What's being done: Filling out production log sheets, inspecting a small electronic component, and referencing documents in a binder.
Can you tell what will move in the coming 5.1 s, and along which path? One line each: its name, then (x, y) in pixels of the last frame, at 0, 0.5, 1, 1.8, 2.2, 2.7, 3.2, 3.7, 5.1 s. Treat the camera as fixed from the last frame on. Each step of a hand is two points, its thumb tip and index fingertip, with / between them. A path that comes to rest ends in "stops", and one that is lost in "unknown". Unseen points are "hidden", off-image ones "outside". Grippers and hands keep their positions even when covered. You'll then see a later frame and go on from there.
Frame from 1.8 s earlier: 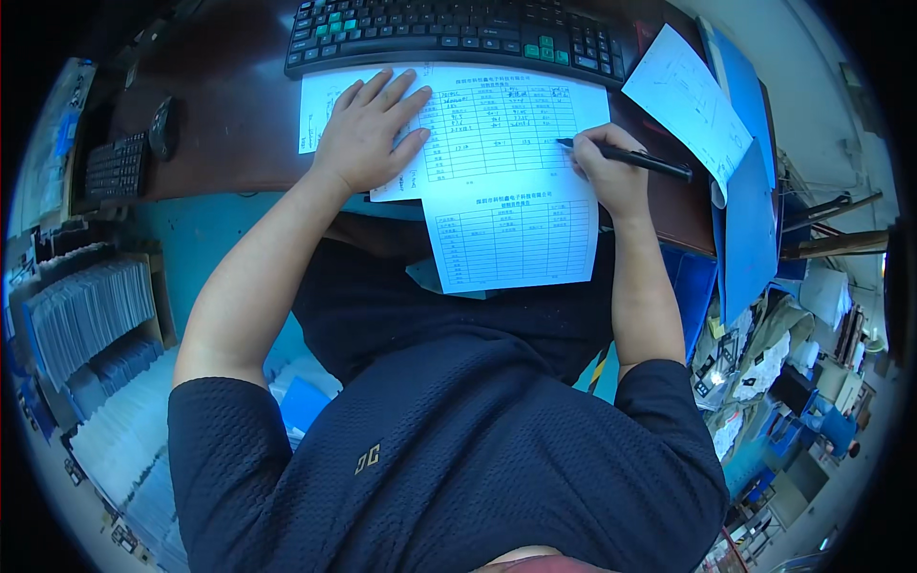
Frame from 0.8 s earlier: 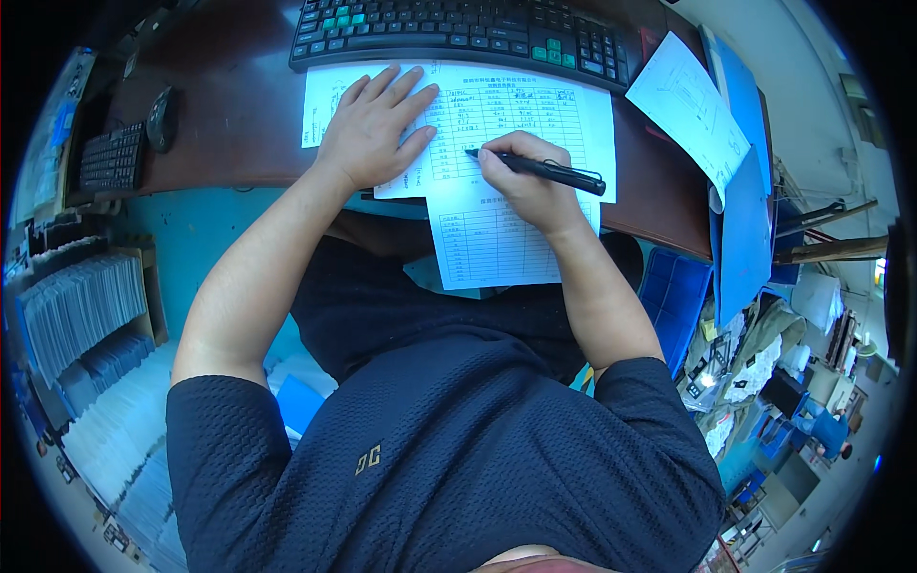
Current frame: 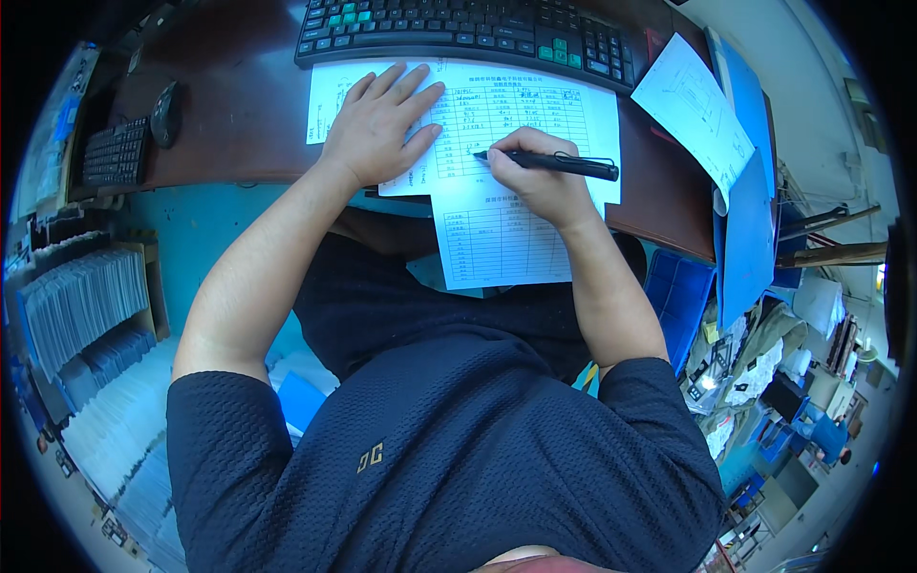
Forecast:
black pen: (550, 162) (551, 163) (552, 157) (558, 155) (570, 158) (562, 160) (590, 166) (583, 166) (605, 171)
right hand: (495, 155)/(495, 156) (497, 154)/(497, 153) (499, 151)/(498, 150) (505, 149)/(503, 150) (512, 148)/(510, 148) (510, 150)/(508, 150) (535, 152)/(532, 151) (532, 154)/(530, 149) (559, 155)/(555, 149)

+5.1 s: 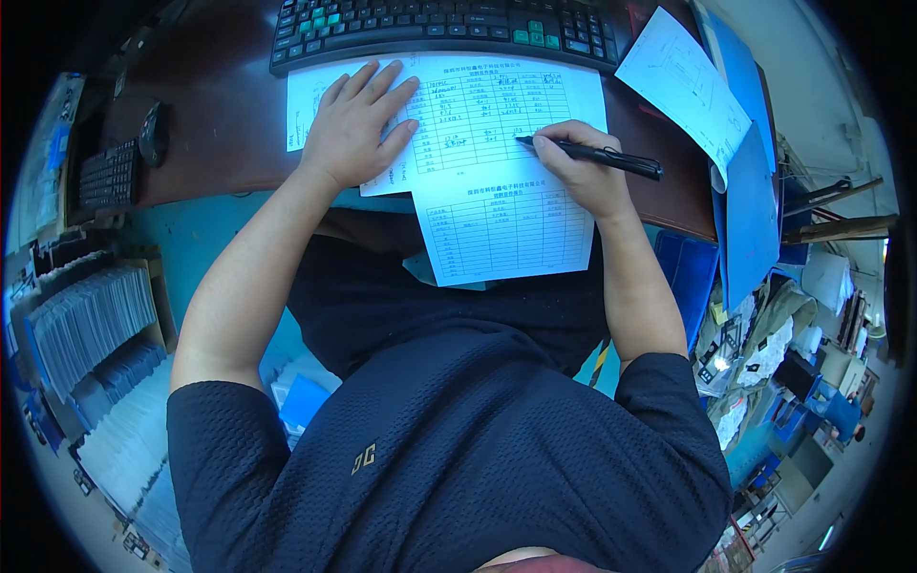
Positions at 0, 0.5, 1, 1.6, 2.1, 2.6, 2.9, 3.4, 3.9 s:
black pen: (592, 153) (595, 153) (602, 147) (620, 149) (590, 166) (524, 172) (528, 171) (552, 161) (570, 159)
right hand: (541, 140)/(538, 134) (544, 139)/(541, 135) (550, 138)/(549, 138) (569, 134)/(567, 132) (535, 145)/(533, 141) (471, 158)/(472, 154) (473, 157)/(475, 156) (499, 147)/(499, 150) (515, 148)/(513, 144)

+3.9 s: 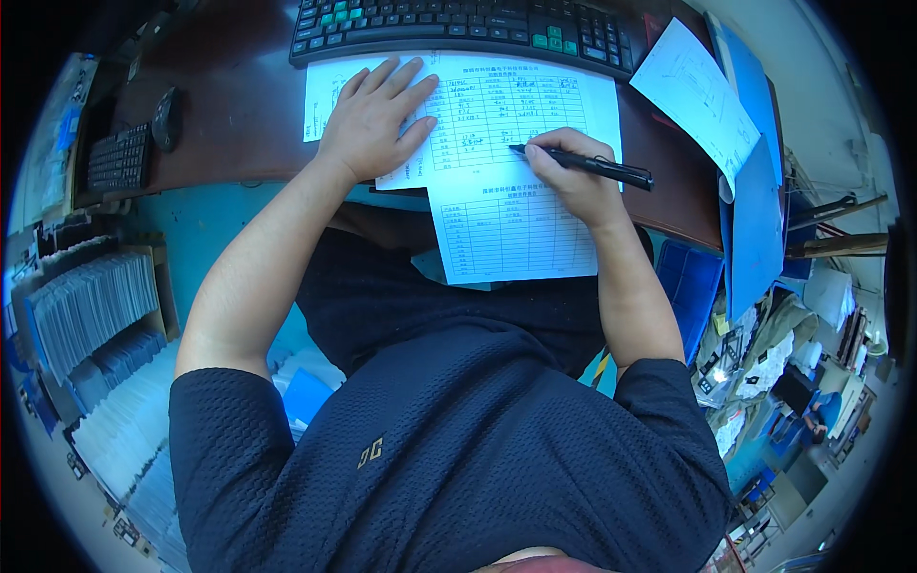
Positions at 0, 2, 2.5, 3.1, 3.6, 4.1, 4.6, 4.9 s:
black pen: (585, 163) (614, 157) (610, 164) (635, 163) (636, 164) (562, 182) (565, 180) (569, 177)
right hand: (532, 150)/(529, 145) (560, 143)/(557, 143) (559, 148)/(557, 145) (587, 146)/(585, 145) (588, 147)/(586, 147) (510, 170)/(511, 162) stops

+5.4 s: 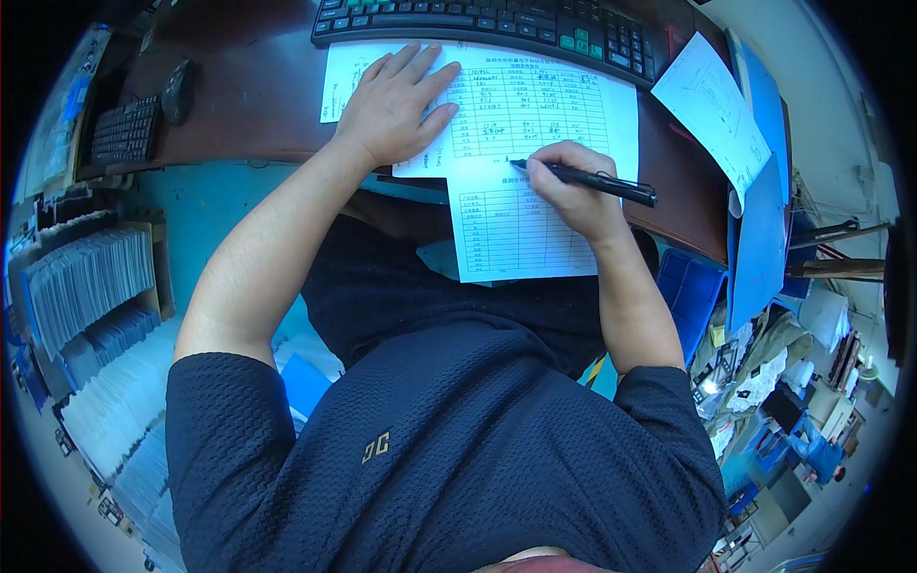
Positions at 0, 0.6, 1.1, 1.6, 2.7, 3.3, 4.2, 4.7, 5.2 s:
black pen: (587, 179) (590, 181) (594, 178) (593, 178) (657, 183) (643, 188) (651, 183) stops
right hand: (532, 167)/(532, 164) (537, 165)/(536, 163) (541, 161)/(541, 160) (540, 162)/(540, 162) (612, 154)/(610, 148) (601, 165)/(598, 160) (605, 162)/(604, 161) stops

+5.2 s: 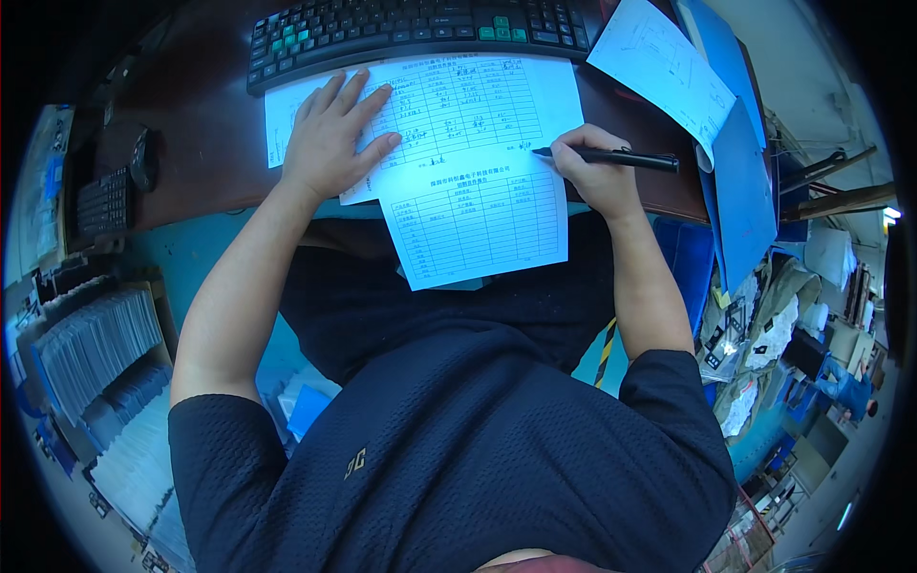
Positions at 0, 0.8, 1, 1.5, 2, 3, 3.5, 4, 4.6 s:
black pen: (609, 158) (613, 157) (614, 154) (615, 156) (650, 152) (716, 253) (735, 172) (752, 251) (731, 273)
printed log sheet with two tables: (466, 165) (469, 165) (468, 165) (469, 164) (469, 161) (444, 188) (608, 160) (682, 196) (667, 217)
small glossy black panel: hidden hidden hidden hidden hidden (746, 143) (746, 143) (746, 143) (655, 84)
left hand: (392, 134)/(384, 87) (392, 133)/(385, 87) (394, 133)/(385, 87) (393, 134)/(385, 88) (385, 122)/(378, 78) (390, 236)/(389, 210) (537, 203)/(536, 176) (635, 211)/(630, 190) (621, 81)/(617, 47)
right hand: (558, 146)/(556, 147) (562, 145)/(562, 146) (564, 143)/(564, 144) (565, 144)/(564, 147) (615, 122)/(603, 127) (722, 238)/(729, 236) (734, 172)/(738, 170) (732, 206)/(737, 208) (721, 233)/(730, 238)

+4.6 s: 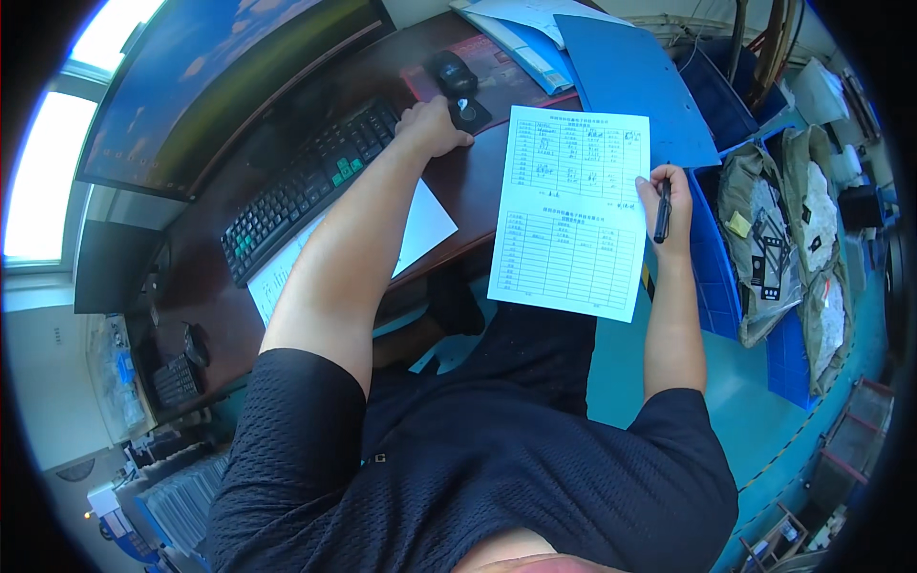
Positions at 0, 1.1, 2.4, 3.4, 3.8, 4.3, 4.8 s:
black pen: (663, 211) (514, 158) (464, 171) stops
printed log sheet with two tables: (573, 208) (480, 204) (399, 254) stops
small glossy black panel: (468, 115) (292, 369) (322, 365) (305, 372) (306, 369) (311, 361) (349, 342)
left hand: (461, 129)/(444, 104) (322, 344)/(324, 337) (364, 332)/(369, 316) (369, 340)/(365, 329) (370, 342)/(362, 329) (366, 333)/(368, 322) (410, 303)/(423, 299)
right hand: (639, 180)/(652, 177) (486, 152)/(490, 139) (377, 288)/(378, 277) (373, 325)/(374, 319) (375, 319)/(376, 316) (628, 259)/(627, 240) (424, 336)/(421, 281)

